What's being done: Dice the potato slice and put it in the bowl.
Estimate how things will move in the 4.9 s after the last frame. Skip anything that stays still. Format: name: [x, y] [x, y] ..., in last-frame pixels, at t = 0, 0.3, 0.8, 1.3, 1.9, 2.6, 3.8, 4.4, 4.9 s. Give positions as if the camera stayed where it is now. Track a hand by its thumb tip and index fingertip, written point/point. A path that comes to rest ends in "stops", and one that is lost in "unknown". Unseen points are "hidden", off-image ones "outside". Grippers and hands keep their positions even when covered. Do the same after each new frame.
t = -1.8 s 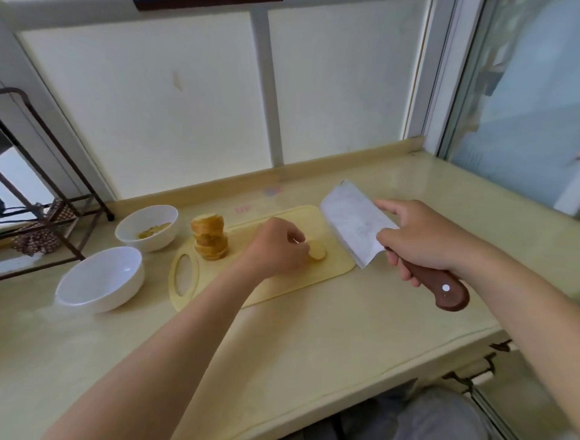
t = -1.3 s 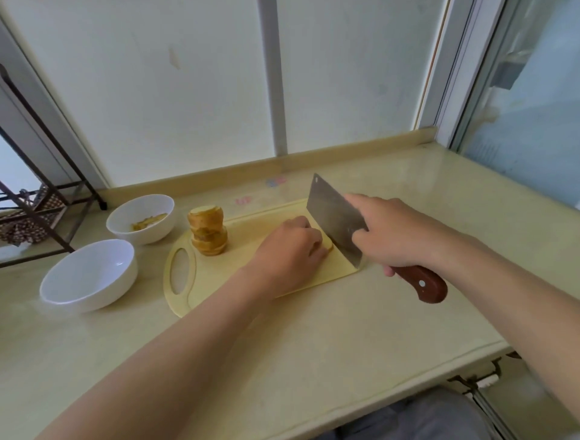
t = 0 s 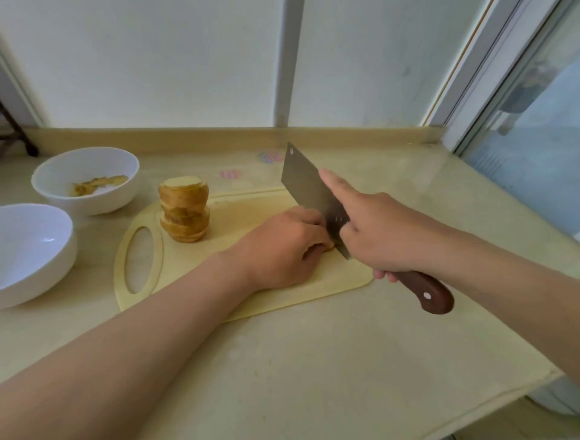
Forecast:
cleaver with brown wooden handle: [333, 213] [344, 217] [350, 227] [323, 215] [342, 226] [354, 205] [400, 251] [378, 251] [355, 245]
small potato slice: [329, 247] [328, 242] [326, 246] [322, 248] [319, 247] [323, 240] [324, 239] [325, 242] [317, 246]
left hand: [319, 246]/[329, 248] [315, 244]/[314, 251] [316, 243]/[317, 250] [318, 244]/[317, 252] [310, 244]/[308, 249] [308, 245]/[305, 250] [316, 244]/[335, 227] [327, 250]/[304, 243] [318, 253]/[313, 238]
right hand: [350, 221]/[317, 163] [360, 218]/[322, 165] [369, 227]/[330, 170] [342, 222]/[307, 165] [359, 229]/[321, 167] [367, 209]/[343, 145] [410, 254]/[378, 195] [394, 249]/[367, 184] [371, 249]/[337, 183]

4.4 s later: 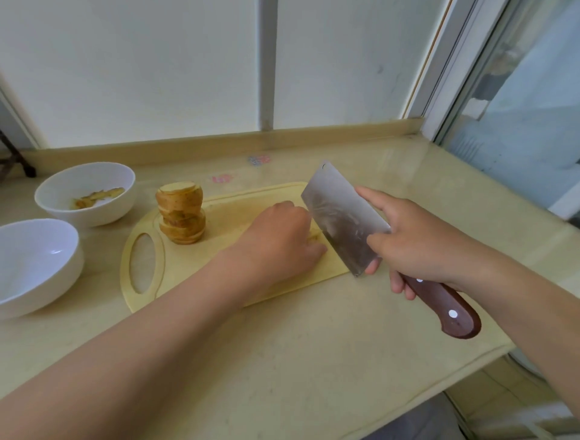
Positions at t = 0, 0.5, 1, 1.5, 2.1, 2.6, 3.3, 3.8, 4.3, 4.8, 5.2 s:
cleaver with brown wooden handle: [364, 236] [342, 232] [347, 225] [333, 239] [331, 221] [308, 222] [381, 244] [342, 255] [326, 223] [120, 174] [193, 185]
small potato slice: [316, 233] [309, 237] [311, 238] [309, 242] [306, 242] [301, 243] [309, 239] [309, 233] [290, 200] [174, 198] [100, 196]
left hand: [319, 241]/[297, 236] [311, 243]/[305, 230] [309, 243]/[310, 239] [309, 242]/[310, 241] [299, 245]/[298, 245] [299, 246]/[299, 244] [296, 243]/[292, 234] [298, 242]/[298, 235] [299, 184]/[290, 161] [119, 117]/[95, 110] [68, 160]/[78, 139]
right hand: [378, 232]/[349, 175] [357, 233]/[321, 177] [362, 225]/[328, 168] [346, 244]/[311, 183] [345, 222]/[312, 163] [325, 233]/[295, 173] [387, 246]/[379, 199] [346, 259]/[334, 209] [327, 227]/[314, 178] [133, 172]/[95, 141] [197, 179]/[172, 141]

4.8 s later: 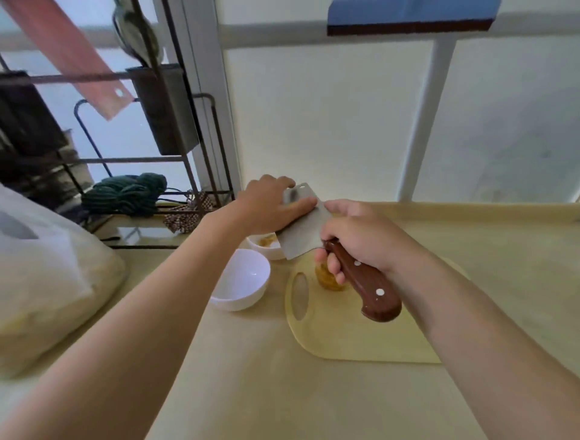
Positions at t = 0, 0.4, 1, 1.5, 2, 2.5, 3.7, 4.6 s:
cleaver with brown wooden handle: [319, 236] [360, 249] [449, 263] [473, 287] [496, 309] [516, 333] [462, 285] [454, 289]
small potato slice: [329, 251] [276, 239] hidden hidden hidden hidden hidden hidden
small potato slice: hidden hidden [335, 244] [315, 299] [379, 306] [425, 314] [450, 317] [442, 316]
left hand: [321, 198]/[295, 186] [266, 213]/[272, 199] [358, 254]/[353, 235] [330, 292]/[316, 284] [378, 301]/[376, 300] [417, 311]/[418, 307] [440, 314]/[449, 318] [434, 311]/[436, 314]
right hand: [324, 235]/[313, 215] [364, 246]/[351, 216] [457, 265]/[441, 222] [479, 289]/[467, 248] [508, 313]/[488, 267] [545, 338]/[504, 274] [481, 293]/[449, 248] [475, 296]/[445, 247]

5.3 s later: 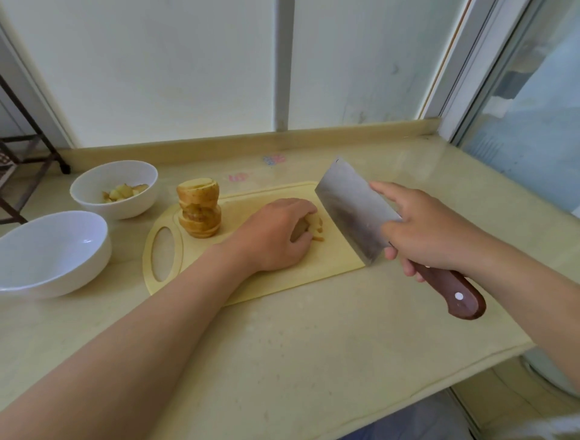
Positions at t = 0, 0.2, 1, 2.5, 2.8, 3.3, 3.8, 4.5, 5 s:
cleaver with brown wooden handle: [376, 227] [368, 230] [346, 219] [335, 212] [339, 227] [309, 201] [385, 240] [355, 247] [350, 243]
small potato slice: [314, 227] [315, 228] [321, 232] [315, 233] [313, 238] [312, 238] [313, 231] [309, 230] [316, 234]
left hand: [311, 232]/[317, 207] [311, 232]/[318, 210] [310, 232]/[303, 242] [305, 235]/[305, 241] [303, 235]/[303, 241] [302, 235]/[303, 240] [304, 230]/[300, 204] [305, 232]/[305, 197] [307, 234]/[308, 235]
right hand: [390, 221]/[364, 172] [386, 225]/[352, 175] [365, 217]/[331, 173] [353, 210]/[323, 162] [356, 225]/[322, 177] [328, 208]/[304, 162] [398, 241]/[381, 198] [364, 250]/[350, 205] [362, 250]/[348, 203]

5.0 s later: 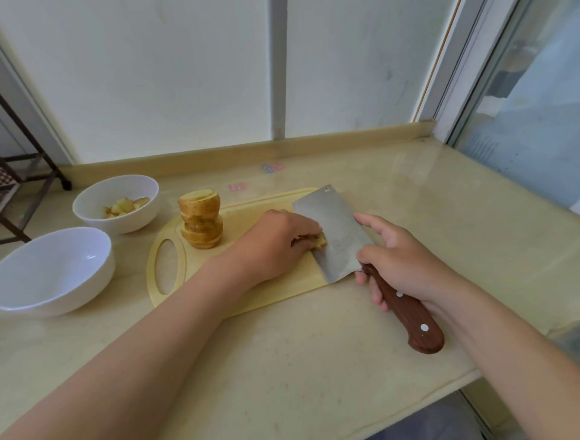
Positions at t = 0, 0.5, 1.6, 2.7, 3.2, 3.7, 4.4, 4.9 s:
cleaver with brown wooden handle: [352, 249] [326, 202] [179, 175] [336, 203] [422, 240] [379, 262] [253, 176] [238, 175]
small potato slice: [318, 240] [294, 187] [114, 207] hidden hidden hidden hidden hidden
left hand: [309, 241]/[310, 241] [288, 179]/[299, 190] [158, 147]/[125, 145] [275, 168]/[326, 180] [304, 224]/[310, 220] [329, 245]/[337, 241] [202, 147]/[214, 155] [99, 171]/[108, 181]
right hand: [364, 254]/[348, 209] [331, 198]/[313, 162] [186, 164]/[175, 134] [347, 203]/[329, 174] [433, 242]/[416, 198] [395, 263]/[374, 219] [263, 172]/[246, 124] [247, 170]/[230, 133]

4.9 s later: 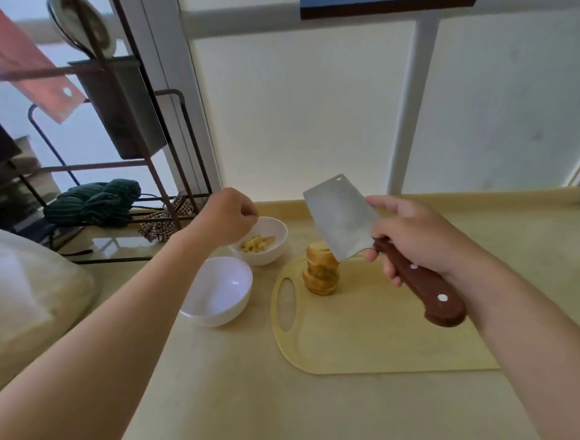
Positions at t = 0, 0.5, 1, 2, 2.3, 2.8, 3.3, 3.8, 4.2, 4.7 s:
cleaver with brown wooden handle: [364, 234] [418, 237] [418, 238] [450, 238] [449, 239] [451, 245] [474, 284] [478, 307] [475, 314] [457, 295]
larger potato slice: [320, 247] [324, 245] [324, 247] [410, 316] [421, 308] [434, 312] [440, 310] [439, 316] [438, 317] [434, 315]
left hand: [250, 215]/[254, 223] [339, 260]/[341, 234] [333, 262]/[339, 243] [409, 326]/[411, 317] [427, 315]/[413, 308] [429, 322]/[430, 317] [435, 315]/[432, 316] [436, 316]/[432, 319] [435, 314]/[428, 320] [426, 313]/[420, 321]
right hand: [376, 231]/[361, 195] [432, 238]/[419, 199] [434, 241]/[418, 202] [467, 239]/[448, 199] [470, 239]/[448, 199] [475, 247]/[447, 200] [495, 281]/[449, 244] [499, 302]/[452, 255] [488, 313]/[450, 261] [483, 295]/[440, 243]

